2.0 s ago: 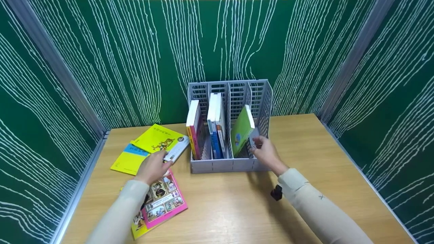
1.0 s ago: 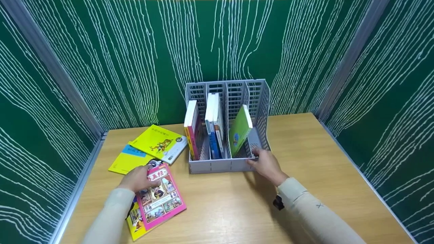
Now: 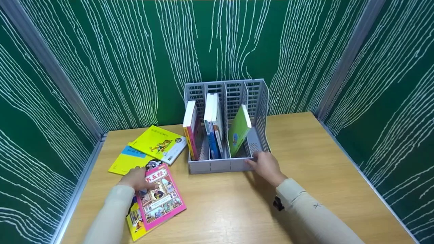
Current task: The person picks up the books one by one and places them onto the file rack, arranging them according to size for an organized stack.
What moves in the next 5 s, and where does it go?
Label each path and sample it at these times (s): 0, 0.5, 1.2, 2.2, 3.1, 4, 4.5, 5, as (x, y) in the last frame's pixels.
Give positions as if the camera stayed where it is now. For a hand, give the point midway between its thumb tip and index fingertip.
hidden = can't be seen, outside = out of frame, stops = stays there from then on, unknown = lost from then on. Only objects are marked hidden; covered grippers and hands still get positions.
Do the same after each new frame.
pink illustrated book: (159, 197) (159, 197) (158, 196) (173, 178) (194, 146) (214, 143) (223, 143) (229, 144)
left hand: (161, 179) (159, 176) (157, 173) (173, 158) (183, 134) (201, 137) (209, 139) (215, 141)
right hand: (257, 160) (257, 160) (258, 160) (259, 152) (254, 129) (233, 147) (228, 157) (232, 151)

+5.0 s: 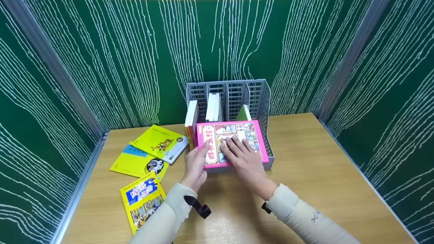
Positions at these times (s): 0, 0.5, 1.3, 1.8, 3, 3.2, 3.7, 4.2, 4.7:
pink illustrated book: (231, 144) (236, 144) (250, 113) (263, 115) (235, 113) (232, 114) (231, 118) (234, 125) (234, 126)
left hand: (217, 141) (221, 140) (215, 139) (219, 148) (218, 162) stops
right hand: (233, 151) (240, 145) (267, 123) (271, 122) (244, 123) (241, 123) (240, 125) (242, 132) (243, 135)

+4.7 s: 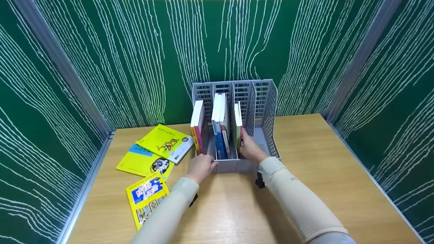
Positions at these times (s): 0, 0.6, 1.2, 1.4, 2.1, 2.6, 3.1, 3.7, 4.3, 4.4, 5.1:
pink illustrated book: (241, 127) (254, 131) stops
yellow book with dark blue title panel: (149, 201) (149, 201) (149, 201) (149, 201) (149, 201) (154, 207) (157, 208) (162, 207) (172, 200) (174, 199) (195, 174)
left hand: (225, 163) (221, 156) (200, 156) (190, 161) (169, 174) (165, 184) (163, 182) (170, 175) (176, 174) (177, 172) (189, 150)
right hand: (249, 135) (253, 137) (260, 140) (262, 143) (261, 158) (261, 159) (261, 161) (261, 161) (262, 162) (262, 162) (263, 143)

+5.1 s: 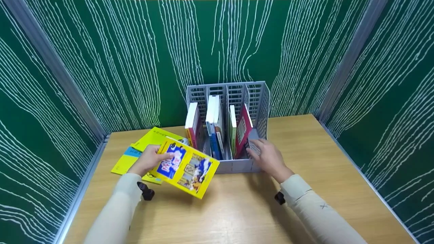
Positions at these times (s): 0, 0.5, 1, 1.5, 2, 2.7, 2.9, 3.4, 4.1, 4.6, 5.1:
yellow book with dark blue title panel: (185, 167) (195, 152) (205, 146) (215, 148) (222, 150) (230, 149) (233, 146) (247, 128) (257, 116) (251, 123) (240, 123)
left hand: (184, 151) (189, 140) (196, 137) (205, 139) (212, 143) (215, 139) (212, 134) (210, 138) (215, 148) (218, 158) (218, 163)
right hand: (256, 143) (253, 133) (237, 141) (225, 159) (226, 163) (233, 155) (236, 150) (253, 133) (268, 123) (260, 128) (248, 129)

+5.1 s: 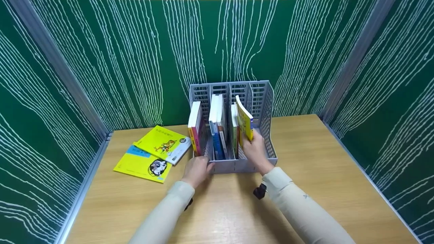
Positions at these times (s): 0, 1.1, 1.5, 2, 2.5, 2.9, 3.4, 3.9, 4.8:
left hand: (221, 162) (220, 163) (220, 163) (220, 163) (220, 161) (205, 153) (182, 153) (180, 160) (183, 160)
right hand: (252, 128) (246, 129) (247, 133) (249, 136) (249, 137) (254, 138) (255, 148) (257, 159) (257, 162)

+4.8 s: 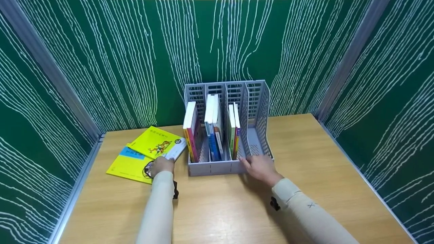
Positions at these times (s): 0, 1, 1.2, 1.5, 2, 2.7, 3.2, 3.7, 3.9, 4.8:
lime-yellow book with cartoon and white band: (157, 144) (156, 145) (156, 145) (155, 146) (156, 143) (152, 131) (151, 122) (156, 112) (162, 110) (214, 116)
left hand: (178, 161) (164, 155) (162, 155) (157, 152) (158, 149) (154, 143) (155, 140) (158, 133) (161, 132) (199, 136)
right hand: (253, 162) (252, 161) (252, 161) (252, 161) (252, 161) (252, 157) (254, 148) (253, 136) (251, 133) (240, 132)

